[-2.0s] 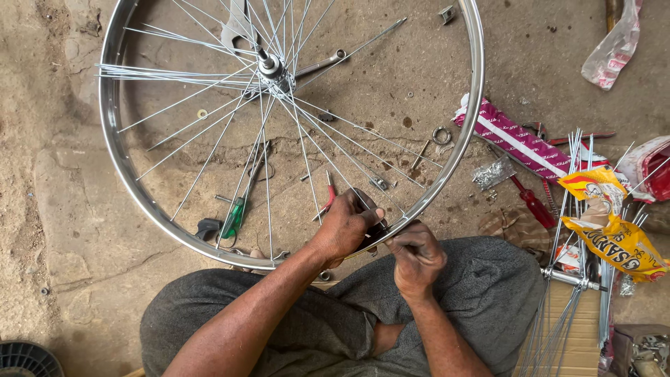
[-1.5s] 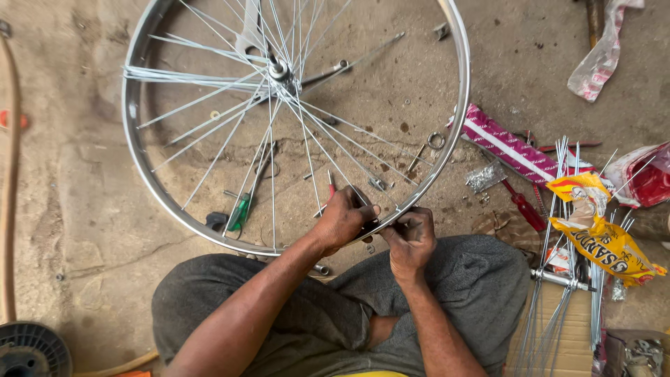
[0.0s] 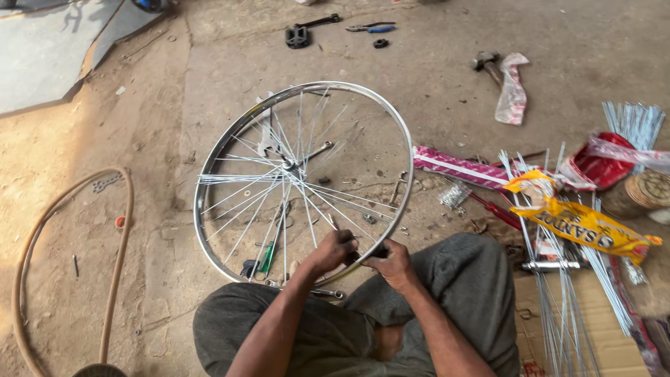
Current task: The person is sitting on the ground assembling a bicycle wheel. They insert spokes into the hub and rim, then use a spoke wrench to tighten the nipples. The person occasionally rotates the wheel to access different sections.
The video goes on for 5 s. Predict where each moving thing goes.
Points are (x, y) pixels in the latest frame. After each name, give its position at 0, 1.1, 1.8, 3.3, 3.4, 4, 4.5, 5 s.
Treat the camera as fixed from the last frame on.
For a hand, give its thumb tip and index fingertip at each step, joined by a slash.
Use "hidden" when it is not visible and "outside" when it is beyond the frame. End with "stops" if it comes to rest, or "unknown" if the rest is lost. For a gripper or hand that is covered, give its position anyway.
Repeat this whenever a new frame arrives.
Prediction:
silver spoked bicycle wheel: (299, 176) (289, 160) (289, 157) (305, 169) (303, 169) (298, 159) (291, 160) (286, 157)
left hand: (357, 241)/(356, 249) (361, 238)/(355, 248) (364, 233)/(360, 245) (324, 229)/(311, 225) (328, 220)/(312, 214) (335, 215)/(330, 216) (330, 214)/(329, 213) (322, 214)/(323, 211)
right hand: (363, 260)/(368, 252) (359, 249)/(365, 243) (361, 249)/(366, 241) (407, 219)/(408, 222) (406, 219)/(406, 225) (403, 210)/(404, 207) (383, 200)/(396, 187) (291, 147)/(294, 147)

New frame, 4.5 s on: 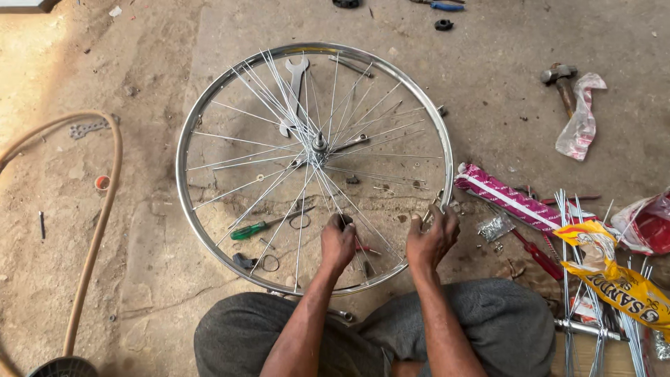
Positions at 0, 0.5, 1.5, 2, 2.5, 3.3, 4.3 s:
left hand: (352, 227)/(349, 225) (343, 227)/(344, 223) (330, 215)/(335, 217) (341, 218)/(347, 221) (341, 215)/(345, 216) (367, 262)/(361, 255) (381, 246)/(373, 245)
right hand: (415, 222)/(431, 210) (321, 149)/(322, 148) (354, 161)/(349, 163) (361, 214)/(368, 202) (345, 266)/(352, 244) (431, 241)/(431, 239) (419, 240)/(416, 249)

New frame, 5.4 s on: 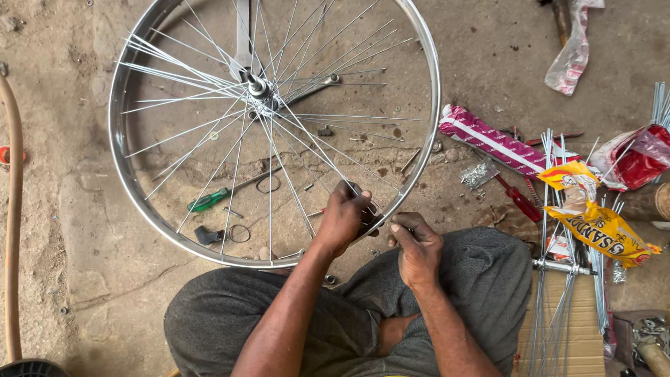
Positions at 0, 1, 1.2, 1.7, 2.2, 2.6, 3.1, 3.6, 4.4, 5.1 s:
silver spoked bicycle wheel: (268, 105) (273, 96) (274, 96) (274, 99) (270, 108) (269, 110) (269, 105) (270, 106) (277, 119) (297, 128)
blue plastic spool: (29, 371) (29, 371) (29, 371) (29, 371) (29, 371) (29, 371) (29, 371) (29, 371) (29, 371) outside
left hand: (368, 193)/(364, 199) (370, 208)/(360, 208) (371, 202)/(360, 202) (373, 205)/(365, 209) (370, 205)/(363, 209) (370, 206)/(364, 210) (370, 205)/(364, 210) (370, 204)/(363, 208) (365, 203)/(355, 192) outside
right hand: (395, 230)/(395, 223) (378, 235)/(386, 236) (380, 233)/(388, 234) (377, 234)/(384, 235) (377, 233)/(384, 235) (377, 235)/(386, 237) (376, 236)/(384, 237) (375, 237)/(382, 238) (401, 239)/(396, 227) (387, 220)/(386, 223)

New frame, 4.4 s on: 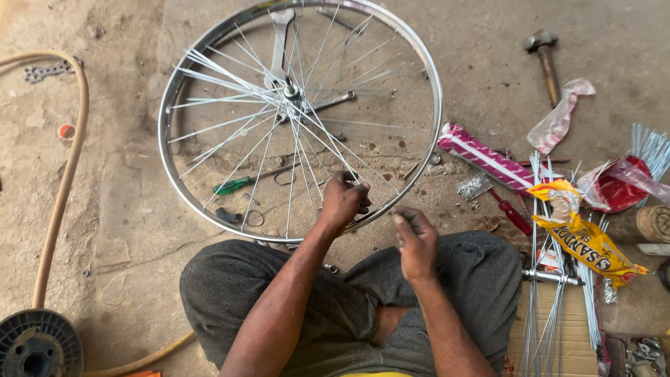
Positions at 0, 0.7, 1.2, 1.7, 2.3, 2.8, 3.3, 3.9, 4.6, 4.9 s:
silver spoked bicycle wheel: (296, 111) (312, 120) (319, 121) (316, 116) (309, 134) (318, 128) (308, 103) (317, 114) (318, 116) (316, 121)
blue plastic spool: (38, 348) outside outside (93, 333) (72, 296) (131, 309) outside hidden hidden hidden
left hand: (366, 186)/(358, 180) outside outside outside (8, 364)/outside (41, 368)/(46, 376) outside (359, 263)/(350, 262) (240, 360)/(234, 356) (348, 265)/(344, 255)
right hand: (396, 217)/(393, 209) (385, 206)/(385, 210) (384, 207)/(383, 206) (376, 210)/(373, 208) (366, 223)/(363, 222) (365, 212)/(359, 212) (359, 204)/(353, 206) (366, 208)/(360, 211) (369, 204)/(364, 205) (363, 217)/(359, 222)

